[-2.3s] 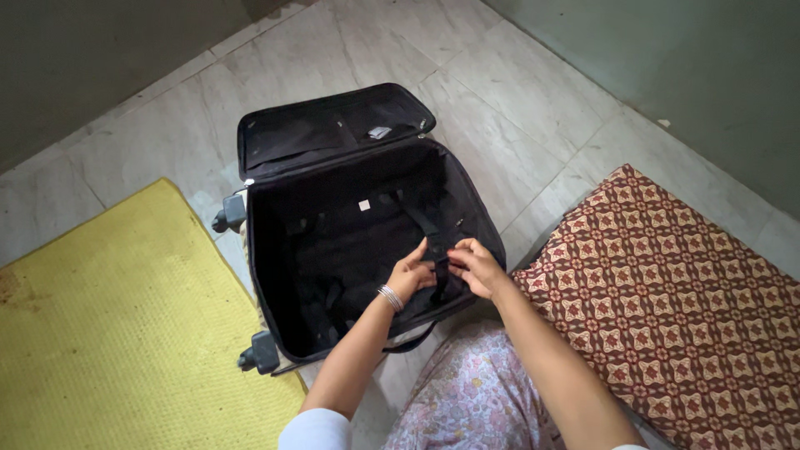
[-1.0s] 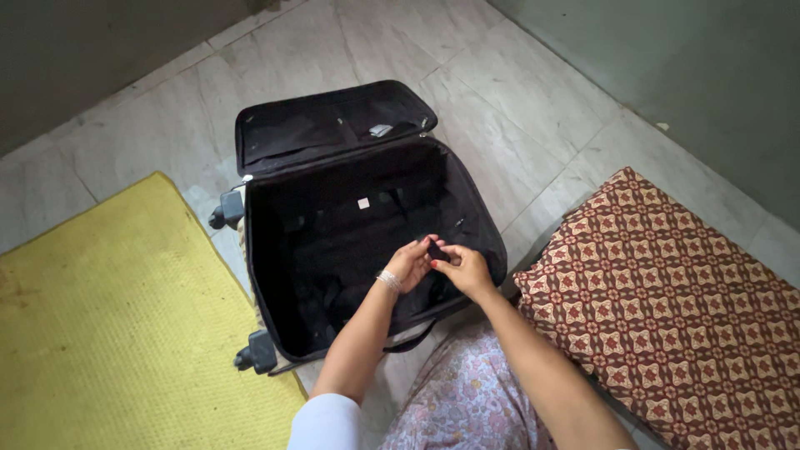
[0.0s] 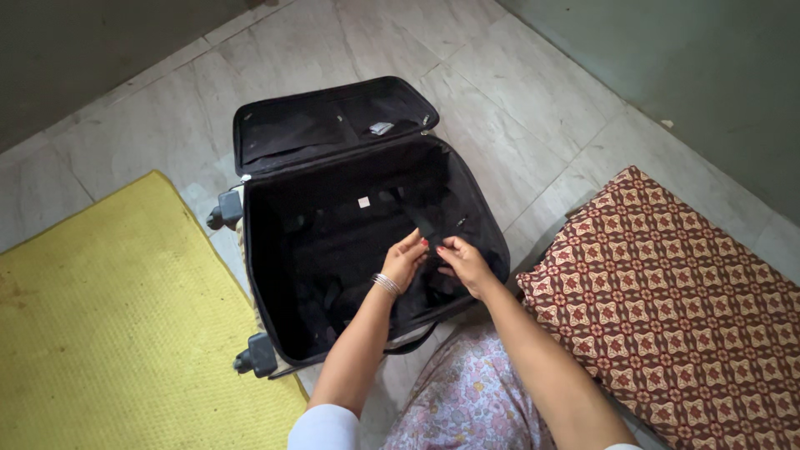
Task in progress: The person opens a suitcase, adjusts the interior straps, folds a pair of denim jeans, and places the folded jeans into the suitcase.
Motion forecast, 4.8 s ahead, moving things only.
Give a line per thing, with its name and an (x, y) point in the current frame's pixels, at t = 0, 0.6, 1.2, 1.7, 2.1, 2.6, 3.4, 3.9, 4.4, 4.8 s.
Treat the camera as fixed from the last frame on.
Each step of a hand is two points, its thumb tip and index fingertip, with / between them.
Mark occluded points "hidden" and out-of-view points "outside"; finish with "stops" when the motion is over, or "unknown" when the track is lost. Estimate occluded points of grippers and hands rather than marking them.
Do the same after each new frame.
black buckled suitcase strap: (432, 246) (436, 247) (435, 248) (422, 240) (414, 190) (460, 135) (436, 147) (444, 264) (472, 265) (443, 144)
left hand: (424, 245)/(425, 230) (427, 248)/(426, 230) (427, 249)/(424, 231) (413, 234)/(412, 225) (412, 174)/(411, 186) (453, 125)/(453, 143) (432, 273)/(425, 267) (448, 281)/(449, 263) (469, 271)/(475, 258) (394, 270)/(380, 262)
right hand: (440, 250)/(438, 247) (439, 253)/(433, 256) (439, 255)/(438, 255) (434, 254)/(450, 268) (445, 264)/(456, 269) (448, 265)/(457, 272) (470, 246)/(464, 237) (451, 282)/(435, 252) (477, 268)/(471, 261) (473, 270)/(477, 276)

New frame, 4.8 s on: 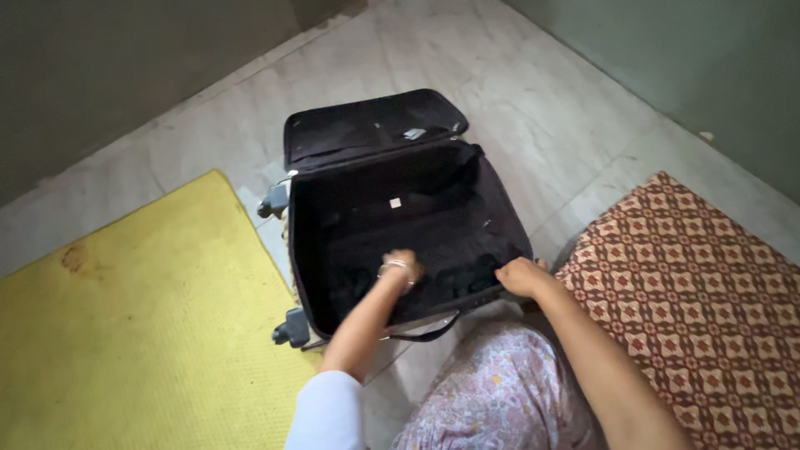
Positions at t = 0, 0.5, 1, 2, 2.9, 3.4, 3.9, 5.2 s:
black buckled suitcase strap: (360, 280) (360, 280) (360, 271) (384, 251) (375, 249) (294, 185) (286, 180) (378, 279)
left hand: (421, 271)/(408, 263) (353, 272)/(342, 282) (364, 252)/(363, 270) (374, 246)/(382, 250) (369, 236)/(376, 239) (290, 166)/(294, 167) (281, 156)/(290, 169) (387, 293)/(390, 285)
right hand: (498, 272)/(502, 279) (498, 272)/(493, 271) (490, 266)/(488, 258) (393, 260)/(389, 261) (386, 265)/(383, 274) (374, 294)/(378, 295) (376, 292)/(380, 294) (419, 270)/(412, 261)

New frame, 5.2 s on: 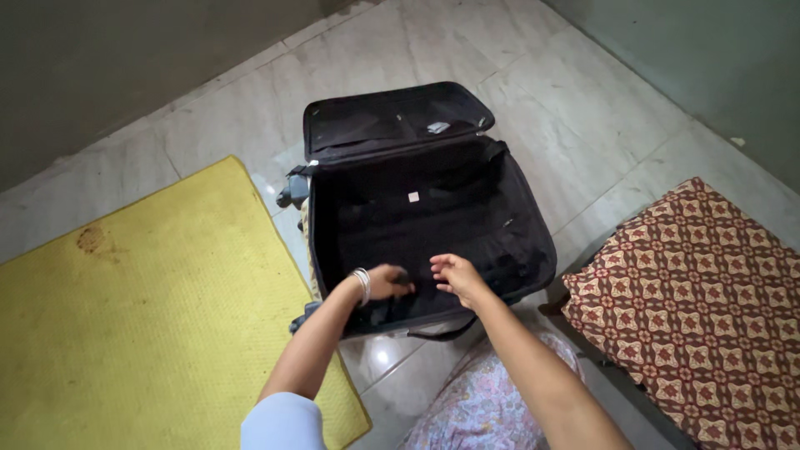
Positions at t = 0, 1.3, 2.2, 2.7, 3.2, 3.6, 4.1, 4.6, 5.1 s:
black wheeled suitcase: (420, 220) (420, 220) (412, 221) (414, 220) (390, 214) stops
black buckled suitcase strap: (401, 280) (374, 381) (361, 354) (361, 354) (361, 354) (361, 354) hidden hidden hidden
left hand: (408, 293)/(410, 285) (360, 382)/(361, 366) (323, 295)/(300, 259) (358, 271)/(318, 242) (587, 289)/(574, 256) (575, 289)/(555, 266) (761, 384)/(770, 354) (693, 274)/(674, 233) (781, 348)/outside
right hand: (440, 272)/(434, 262) (390, 370)/(387, 363) (540, 265)/(544, 250) (598, 278)/(608, 256) (747, 429)/(786, 415) (750, 444)/(779, 420) (732, 379)/(770, 357) outside outside

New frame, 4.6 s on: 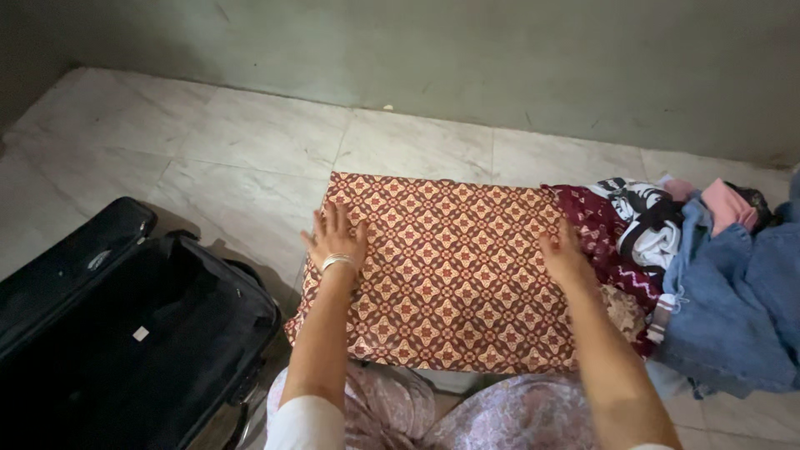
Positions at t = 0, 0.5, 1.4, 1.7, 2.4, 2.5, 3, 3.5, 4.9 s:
blue denim jeans: (740, 306) (740, 306) (740, 306) (740, 306) (740, 306) (740, 306) (740, 306) (759, 299) (471, 248)
left hand: (364, 223)/(340, 202) (443, 233)/(447, 202) (358, 218)/(329, 200) (361, 271)/(325, 242) (407, 299)/(384, 262) (383, 286)/(356, 254) (500, 296)/(495, 266) (685, 328)/(656, 305) (353, 204)/(343, 202)
right hand: (546, 235)/(562, 224) (469, 232)/(468, 214) (541, 228)/(558, 208) (535, 275)/(555, 253) (476, 305)/(491, 274) (499, 304)/(516, 274) (605, 344)/(610, 343) (794, 365)/outside (518, 291)/(519, 273)

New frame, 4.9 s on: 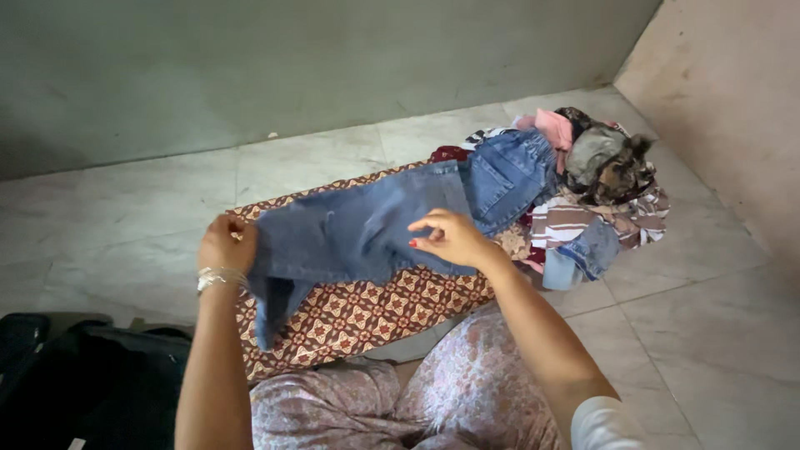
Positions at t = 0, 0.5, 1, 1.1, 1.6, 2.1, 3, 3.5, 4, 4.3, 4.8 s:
blue denim jeans: (375, 225) (394, 225) (389, 233) (390, 233) (362, 230) (374, 213) (356, 221) (351, 196) (381, 76) (385, 222) (393, 234)
left hand: (248, 224)/(239, 226) (412, 253)/(390, 213) (370, 254)/(364, 250) (377, 268)/(359, 252) (437, 186)/(384, 151) (338, 95)/(358, 107) (295, 7)/(336, 13) unknown
right hand: (414, 242)/(411, 228) (488, 211)/(491, 202) (509, 211)/(516, 208) (509, 204)/(514, 202) (433, 191)/(429, 178) (393, 190)/(404, 170) (370, 194)/(386, 167) (403, 185)/(413, 184) (545, 122)/(542, 84) (486, 259)/(465, 229) (484, 283)/(477, 263)

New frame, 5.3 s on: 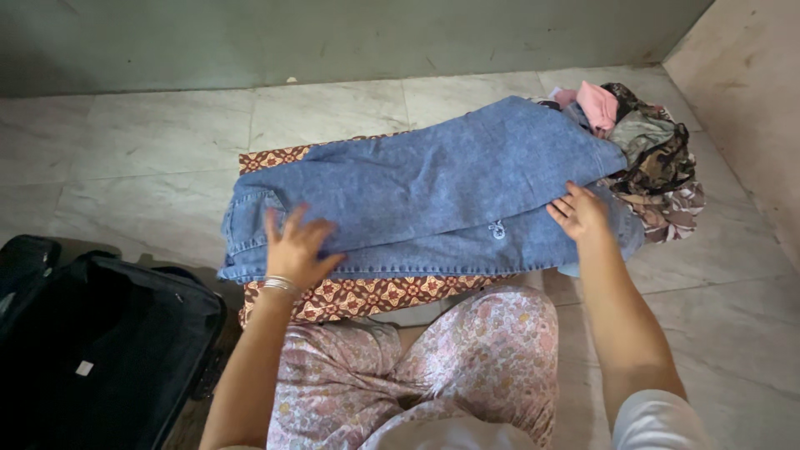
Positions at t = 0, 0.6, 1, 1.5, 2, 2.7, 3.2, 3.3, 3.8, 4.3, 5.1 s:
blue denim jeans: (425, 198) (432, 207) (437, 213) (435, 217) (427, 211) (420, 128) (445, 182) stops
left hand: (335, 253)/(323, 226) (313, 263)/(311, 254) (294, 268)/(303, 254) (272, 267)/(269, 262) (226, 254)/(257, 263) (153, 140)/(118, 154) (251, 247)/(180, 240) (255, 251)/(186, 239) (325, 232)/(310, 207) (315, 217)/(303, 199) (331, 216)/(311, 197)
right hand: (569, 183)/(567, 180) (604, 199)/(599, 196) (610, 220)/(617, 225) (588, 245)/(581, 253) (592, 221)/(575, 218) (691, 68)/(663, 52) (656, 152)/(647, 155) (649, 169)/(659, 178) (462, 179)/(470, 151) (409, 211)/(410, 185) (468, 185)/(468, 177)

